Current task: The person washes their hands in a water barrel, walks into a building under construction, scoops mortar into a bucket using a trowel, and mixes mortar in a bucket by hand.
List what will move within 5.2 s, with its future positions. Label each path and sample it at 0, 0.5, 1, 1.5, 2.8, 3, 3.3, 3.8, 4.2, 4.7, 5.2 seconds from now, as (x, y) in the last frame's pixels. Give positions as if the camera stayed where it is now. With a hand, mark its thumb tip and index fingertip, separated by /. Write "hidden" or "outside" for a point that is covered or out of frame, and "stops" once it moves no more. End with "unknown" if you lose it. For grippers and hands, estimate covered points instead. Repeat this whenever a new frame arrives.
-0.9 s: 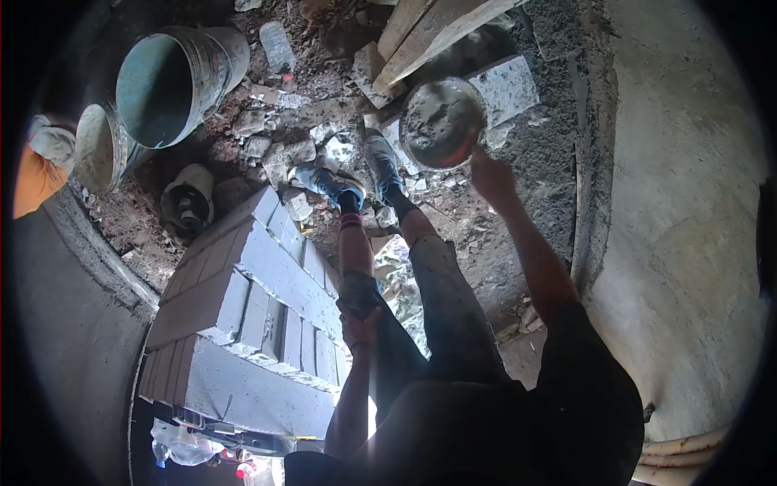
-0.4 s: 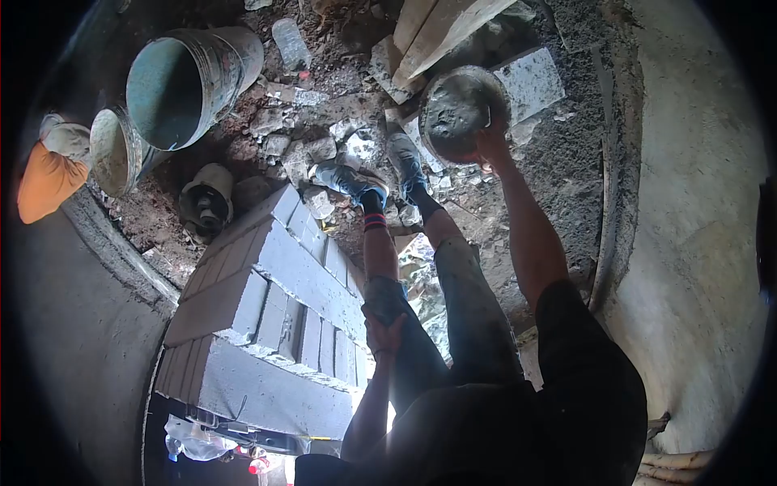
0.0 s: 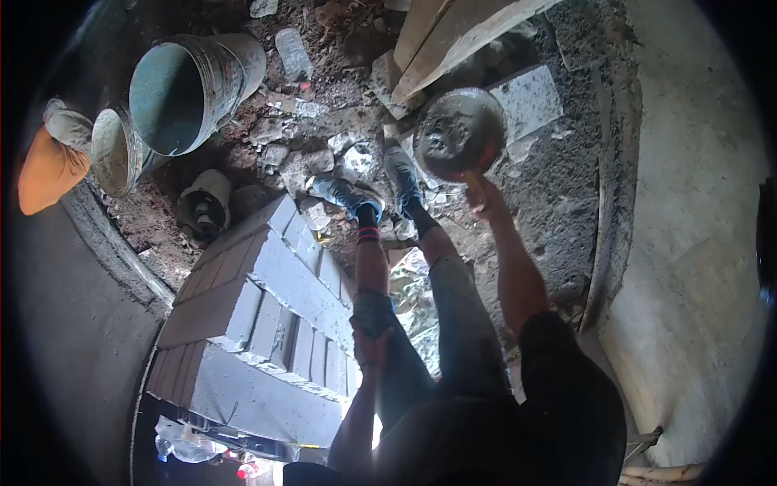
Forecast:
metal trowel with wooden handle: (471, 180) (468, 181) (463, 127) (471, 143) (466, 142) (474, 159) (463, 107) (476, 146) (463, 148) (485, 132) (483, 143)
small dark mortar bucket: (459, 134) (459, 134) (459, 134) (459, 134) (459, 134) (459, 134) (457, 132) (463, 157) (462, 154) (459, 136) (459, 136)
right hand: (478, 167)/(465, 173) (477, 187)/(470, 186) (467, 144)/(465, 130) (476, 150)/(484, 142) (479, 159)/(477, 136) (492, 167)/(489, 151) (480, 119)/(480, 113) (485, 163)/(487, 160) (460, 158)/(460, 163) (486, 163)/(489, 154) (473, 170)/(475, 164)

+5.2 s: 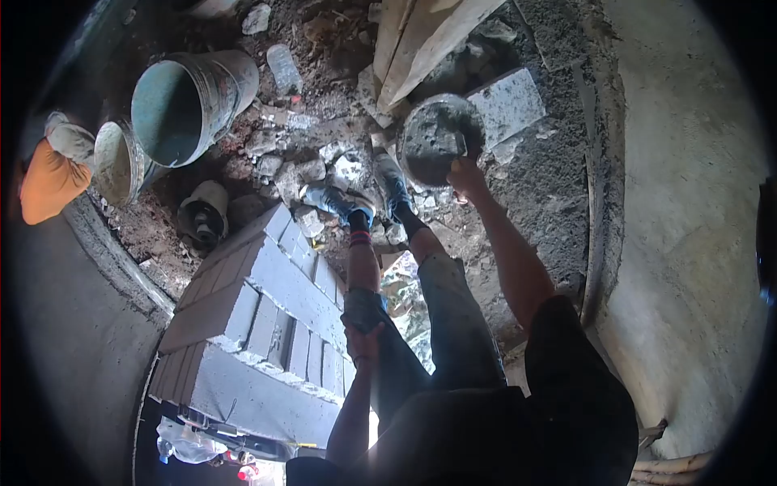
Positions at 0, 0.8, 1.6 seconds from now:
right hand: (453, 171)/(456, 166) (446, 169)/(447, 166) (479, 199)/(479, 179)

